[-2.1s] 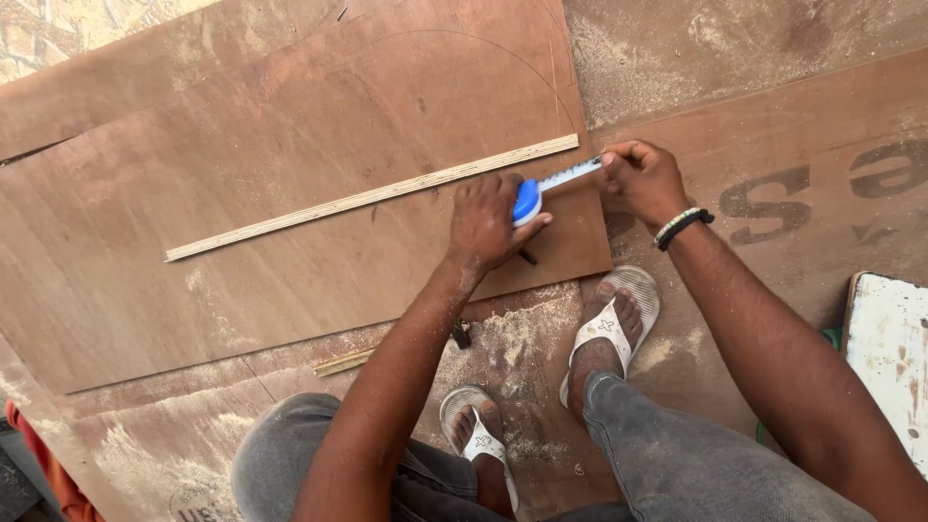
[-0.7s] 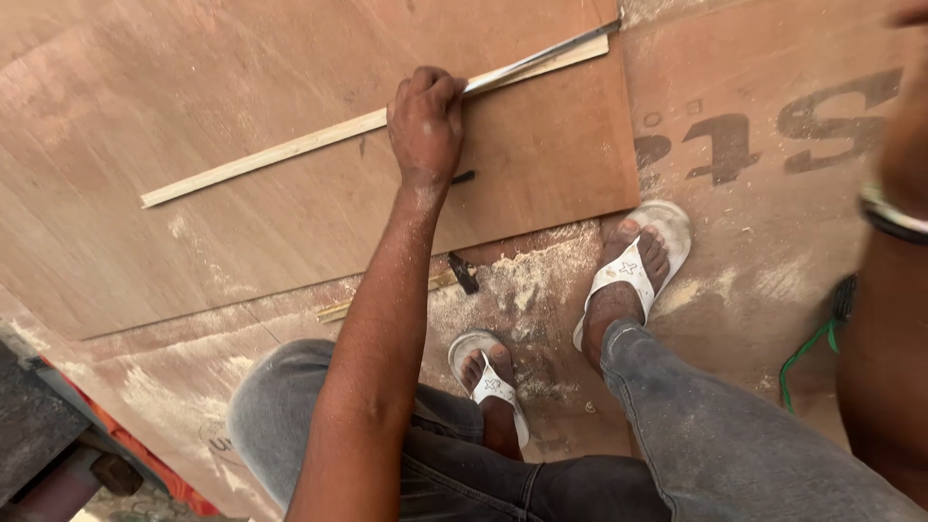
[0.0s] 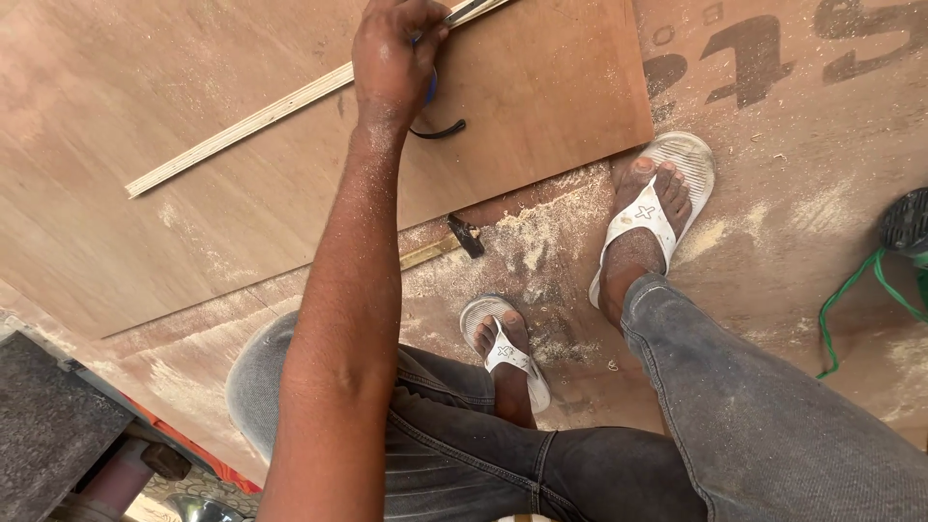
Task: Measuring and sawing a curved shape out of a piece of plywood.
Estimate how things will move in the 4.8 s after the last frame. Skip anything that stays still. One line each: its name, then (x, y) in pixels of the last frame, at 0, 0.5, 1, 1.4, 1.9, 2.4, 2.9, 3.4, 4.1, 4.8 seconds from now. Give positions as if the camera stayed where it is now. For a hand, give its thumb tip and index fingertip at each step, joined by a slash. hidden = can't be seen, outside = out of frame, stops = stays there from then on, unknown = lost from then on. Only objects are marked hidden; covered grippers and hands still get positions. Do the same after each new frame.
blue tape measure: (425, 83) (426, 85) (419, 77) (413, 74) stops
left hand: (441, 24)/(438, 13) (438, 21)/(436, 20) (427, 7)/(424, 6) (425, 15)/(425, 13) (427, 22)/(425, 21) (417, 22)/(422, 12) stops

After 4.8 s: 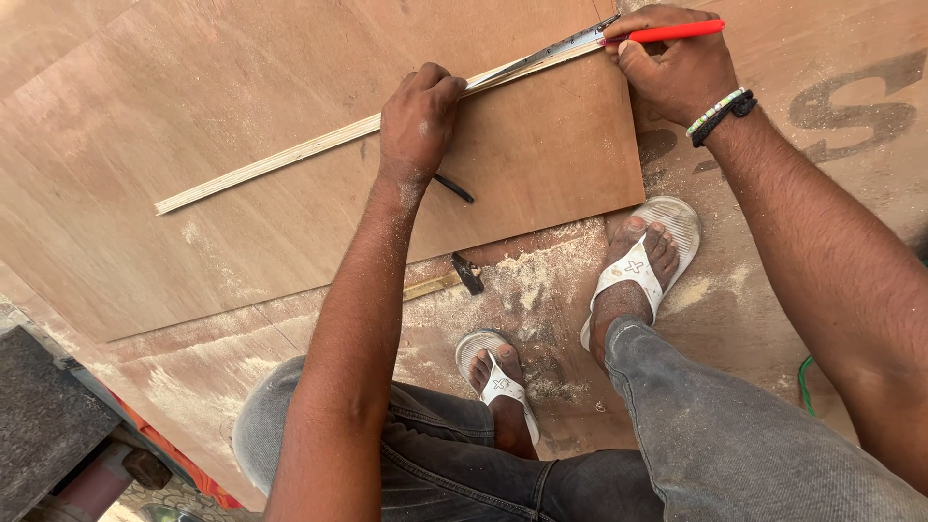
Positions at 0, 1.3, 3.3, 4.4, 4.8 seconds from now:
blue tape measure: (442, 136) (477, 176) (465, 155) stops
long thin wooden strip: (377, 123) (377, 123) (301, 141) (233, 143) (232, 143)
left hand: (456, 92)/(459, 86) (524, 160)/(511, 129) (482, 86)/(475, 69) (464, 69)/(456, 59) (464, 70)/(455, 57)

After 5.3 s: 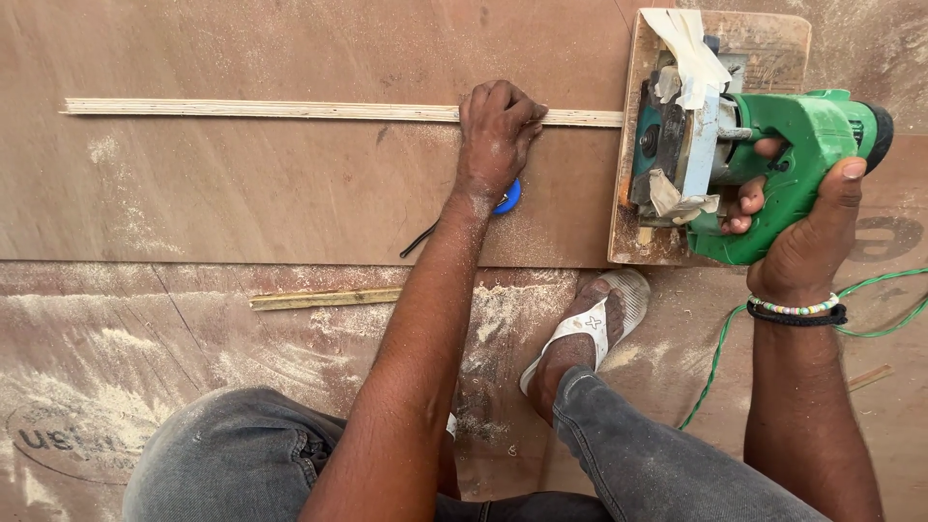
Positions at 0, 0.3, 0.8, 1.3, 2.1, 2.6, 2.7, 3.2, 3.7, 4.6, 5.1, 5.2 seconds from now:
green circular saw with wooden base: (745, 148) (743, 141) (811, 165) (807, 216) (733, 153) (731, 147) (730, 145) (840, 200) (852, 318) (793, 326) (764, 306) (759, 304)
long thin wooden strip: (354, 112) (350, 111) (359, 113) (385, 109) (343, 110) (341, 112) (341, 112) (362, 117) (410, 120) (410, 117) (365, 159) (367, 161)
left hand: (542, 126)/(542, 114) (540, 124)/(540, 112) (537, 131)/(539, 108) (538, 124)/(537, 107) (535, 125)/(533, 103) (533, 124)/(532, 102) (533, 122)/(531, 101) (540, 130)/(538, 107) (550, 118)/(556, 94) (553, 110)/(550, 83) (503, 126)/(496, 104) (489, 130)/(482, 108)
right hand: (870, 179)/(765, 176) (863, 167)/(758, 165) outside/(843, 216) outside/(817, 256) (850, 197)/(755, 197) (845, 199)/(750, 193) (839, 195)/(746, 189) (919, 292)/(891, 308) (862, 394)/(865, 381) (756, 355)/(727, 345) (713, 339)/(694, 329) (711, 338)/(691, 330)

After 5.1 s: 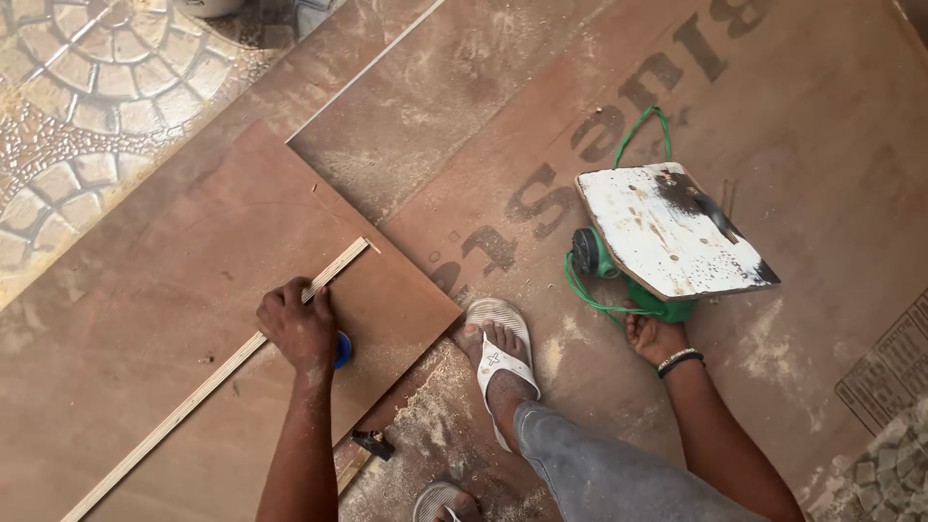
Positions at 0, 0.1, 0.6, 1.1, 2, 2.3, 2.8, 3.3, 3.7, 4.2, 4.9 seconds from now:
blue tape measure: (341, 349) (341, 349) (341, 349) (307, 379) (296, 369) stops
green circular saw with wooden base: (664, 242) (657, 244) (618, 239) (697, 224) (503, 187) (475, 191) (469, 185) (458, 173) (441, 155) (420, 142) (409, 132)
long thin wooden strip: (220, 376) (228, 376) (311, 298) (244, 335) (226, 328) (230, 310) (215, 304) (218, 312) (225, 312) (223, 327) (219, 331)
plywood sheet with drawn curve: (174, 370) (174, 370) (174, 370) (174, 370) (177, 334) (190, 321) (198, 324) (208, 345) stops
left hand: (325, 290)/(308, 282) (321, 298)/(304, 290) (302, 313)/(285, 318) (327, 349)/(308, 320) (376, 236)/(363, 233) (380, 232)/(367, 232) (375, 228)/(364, 227) (380, 231)/(370, 230) (380, 232)/(369, 231) stops
right hand: (652, 295)/(632, 300) (647, 297)/(628, 303) (663, 323)/(649, 328) (699, 264)/(672, 266) (531, 161)/(513, 202) (493, 182)/(485, 217) (495, 187)/(492, 219) (483, 177)/(483, 210) (455, 150)/(460, 189) (432, 133)/(440, 172) (420, 116)/(429, 156)

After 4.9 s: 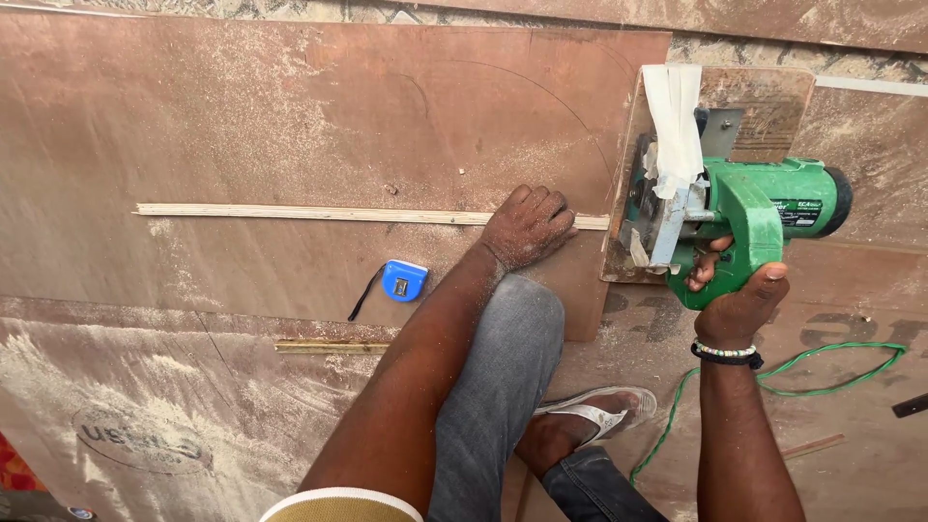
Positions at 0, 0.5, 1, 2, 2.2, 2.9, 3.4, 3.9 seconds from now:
green circular saw with wooden base: (724, 191) (732, 165) (750, 97) (810, 177) (756, 232) (718, 205) (730, 111) (743, 5)
left hand: (574, 231)/(567, 217) (572, 236)/(567, 220) (573, 233)/(571, 216) (575, 225)/(566, 211) (576, 206)/(568, 190) (572, 204)/(563, 190) (574, 198)/(566, 179) (567, 195)/(559, 178)
right hand: (793, 275)/(719, 250) (803, 249)/(728, 228) (835, 175)/(751, 170) outside/(814, 246) (858, 307)/(764, 290) (780, 287)/(711, 264) (799, 186)/(720, 180) (827, 57)/(732, 74)

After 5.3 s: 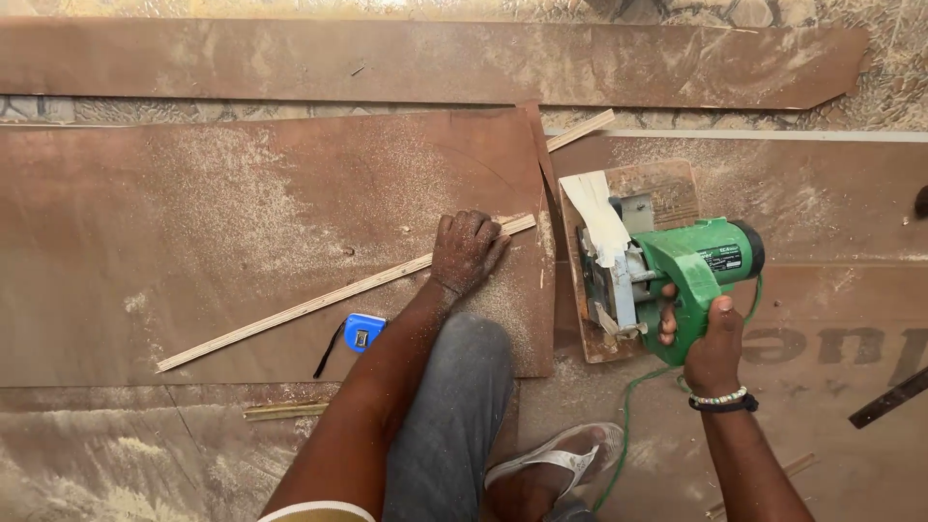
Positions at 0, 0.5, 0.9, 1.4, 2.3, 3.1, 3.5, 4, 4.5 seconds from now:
green circular saw with wooden base: (663, 264) (629, 281) (621, 277) (620, 237) (604, 167) (584, 70) (610, 31) (803, 326) (781, 376)
long thin wooden strip: (348, 291) (333, 270) (329, 268) (329, 270) (346, 285) (348, 278) (350, 280) (328, 281) (291, 265)
right hand: (733, 292)/(669, 294) (682, 340)/(630, 327) (671, 341)/(624, 327) (673, 297)/(624, 286) (666, 223)/(621, 218) (639, 100)/(592, 117) (640, 41)/(626, 49) (868, 401)/(848, 397) (795, 436)/(792, 446)

